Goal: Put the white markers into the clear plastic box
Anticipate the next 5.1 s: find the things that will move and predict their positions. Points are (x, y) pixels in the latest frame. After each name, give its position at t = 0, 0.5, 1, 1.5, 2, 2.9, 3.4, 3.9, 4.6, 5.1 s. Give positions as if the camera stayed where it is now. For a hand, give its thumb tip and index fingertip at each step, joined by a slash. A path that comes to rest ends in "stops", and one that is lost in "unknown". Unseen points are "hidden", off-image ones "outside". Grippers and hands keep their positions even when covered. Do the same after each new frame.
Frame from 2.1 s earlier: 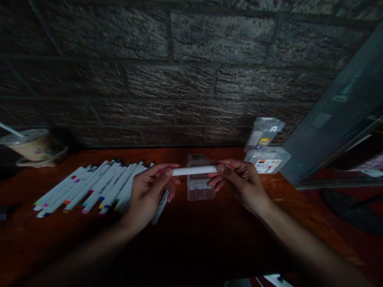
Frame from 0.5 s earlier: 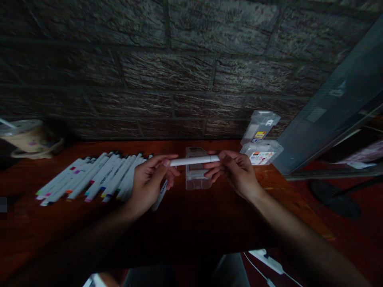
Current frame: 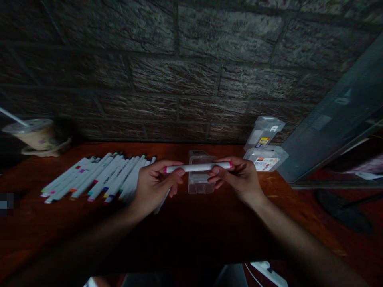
left hand: (185, 169)/(184, 165) (186, 171)/(184, 169) (178, 166)/(182, 163) (173, 162)/(180, 160) (167, 160)/(178, 158) (186, 171)/(185, 167) (183, 167)/(184, 164) (174, 161)/(180, 158) (169, 159)/(178, 156) (167, 159)/(178, 156)
right hand: (212, 169)/(213, 165) (210, 171)/(212, 168) (218, 162)/(211, 162) (223, 159)/(211, 158) (226, 156)/(212, 157) (212, 171)/(213, 164) (214, 166)/(213, 164) (221, 159)/(218, 161) (225, 156)/(216, 159) (226, 155)/(216, 161)

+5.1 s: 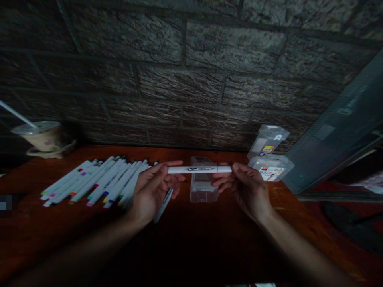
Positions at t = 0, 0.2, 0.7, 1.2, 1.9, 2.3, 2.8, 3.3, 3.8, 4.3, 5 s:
white marker with pink ends: (200, 170) (199, 169) (195, 170) (205, 160) (210, 162) (207, 161) (205, 159) (205, 158) (207, 159) (209, 164) (218, 174)
left hand: (170, 165)/(181, 162) (170, 166)/(180, 162) (170, 158)/(176, 154) (195, 135)/(199, 137) (209, 151)/(210, 145) (203, 144)/(205, 142) (197, 141)/(195, 141) (198, 140)/(198, 135) (204, 148)/(207, 145) (207, 153)/(202, 150) (223, 184)/(222, 170)
right hand: (231, 163)/(220, 169) (231, 163)/(221, 170) (214, 182)/(214, 175) (215, 180)/(213, 176) (214, 181)/(215, 177) (212, 184)/(213, 179) (214, 182)/(215, 177) (215, 181)/(214, 176) (214, 182)/(211, 181) (211, 186)/(214, 183) (219, 181)/(212, 174)

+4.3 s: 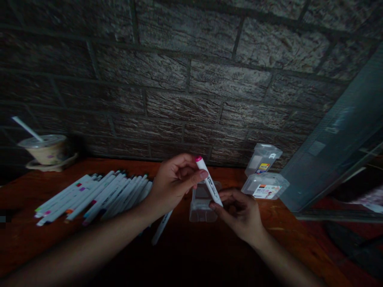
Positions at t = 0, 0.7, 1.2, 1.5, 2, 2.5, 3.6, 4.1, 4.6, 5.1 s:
white marker with pink ends: (209, 183) (218, 193) (217, 198) (222, 199) (233, 224) (230, 217) (231, 217) (230, 217) (216, 198) (226, 180)
left hand: (209, 173)/(204, 170) (224, 204)/(223, 190) (225, 211)/(219, 193) (225, 207)/(222, 195) (232, 228)/(230, 210) (226, 216)/(229, 206) (227, 217)/(229, 207) (225, 214)/(228, 205) (218, 205)/(224, 195) (198, 182)/(202, 173)
right hand: (211, 204)/(214, 201) (219, 199)/(213, 192) (217, 204)/(216, 201) (219, 203)/(211, 193) (219, 204)/(218, 195) (216, 206)/(216, 199) (217, 205)/(216, 199) (216, 206)/(215, 199) (219, 201)/(218, 193) (233, 186)/(236, 181)

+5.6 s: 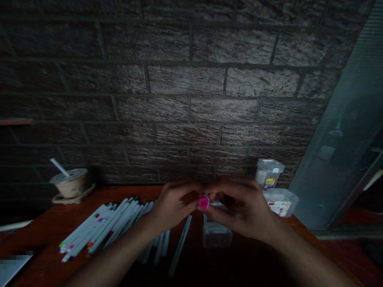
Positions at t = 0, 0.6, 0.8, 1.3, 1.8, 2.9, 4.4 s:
white marker with pink ends: (203, 202) (202, 202) (206, 205) (210, 211) (211, 215) (206, 199) (229, 205)
left hand: (206, 198)/(203, 198) (206, 200)/(209, 195) (207, 203)/(210, 195) (208, 203)/(207, 202) (210, 203)/(207, 204) (213, 209)/(212, 207) (201, 189)/(203, 190)
right hand: (200, 206)/(198, 200) (219, 207)/(212, 184) (214, 220)/(207, 198) (211, 218)/(203, 203) (210, 221)/(206, 210) (212, 217)/(205, 202) (246, 206)/(242, 208)

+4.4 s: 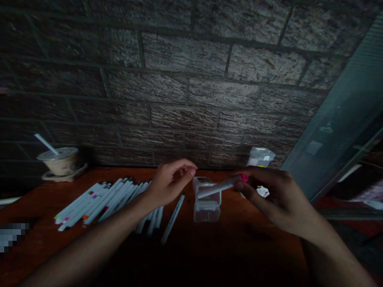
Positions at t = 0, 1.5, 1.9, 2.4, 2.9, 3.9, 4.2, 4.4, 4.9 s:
white marker with pink ends: (221, 186) (200, 203) stops
white marker with purple ends: (160, 215) (160, 215) (160, 215) (160, 215) (160, 215) (173, 199) (175, 180) (190, 186) (201, 204)
left hand: (195, 171)/(197, 172) (190, 208)/(195, 190) (190, 208)/(196, 189) (178, 194)/(185, 187) (164, 188)/(168, 186) (172, 191)/(174, 188) (168, 174)/(169, 169) (176, 189)/(181, 179) (191, 214)/(201, 204)
right hand: (237, 186)/(233, 188) (203, 207)/(201, 205) (206, 212)/(202, 206) (232, 181)/(232, 190) (228, 179)/(230, 191) (226, 181)/(228, 192) (226, 180)/(228, 192) (236, 177)/(234, 191) (214, 213)/(208, 203)

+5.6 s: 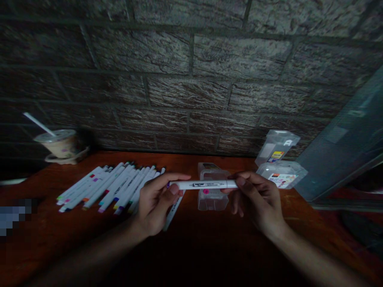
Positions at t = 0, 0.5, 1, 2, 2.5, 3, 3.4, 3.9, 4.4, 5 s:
left hand: (176, 185)/(187, 178) (183, 182)/(188, 177) (188, 183)/(190, 182) (193, 186)/(193, 181) (190, 183)/(193, 177) (191, 181)/(193, 187) (193, 182)/(194, 184) (195, 183)/(194, 184) (195, 185)/(195, 179) (188, 178)/(193, 175)
right hand: (236, 178)/(233, 187) (232, 186)/(227, 180) (223, 188)/(227, 185) (224, 188)/(227, 182) (230, 186)/(226, 180) (226, 187)/(228, 185) (227, 184)/(228, 186) (227, 184)/(228, 186) (224, 186)/(224, 178) (229, 181)/(225, 178)

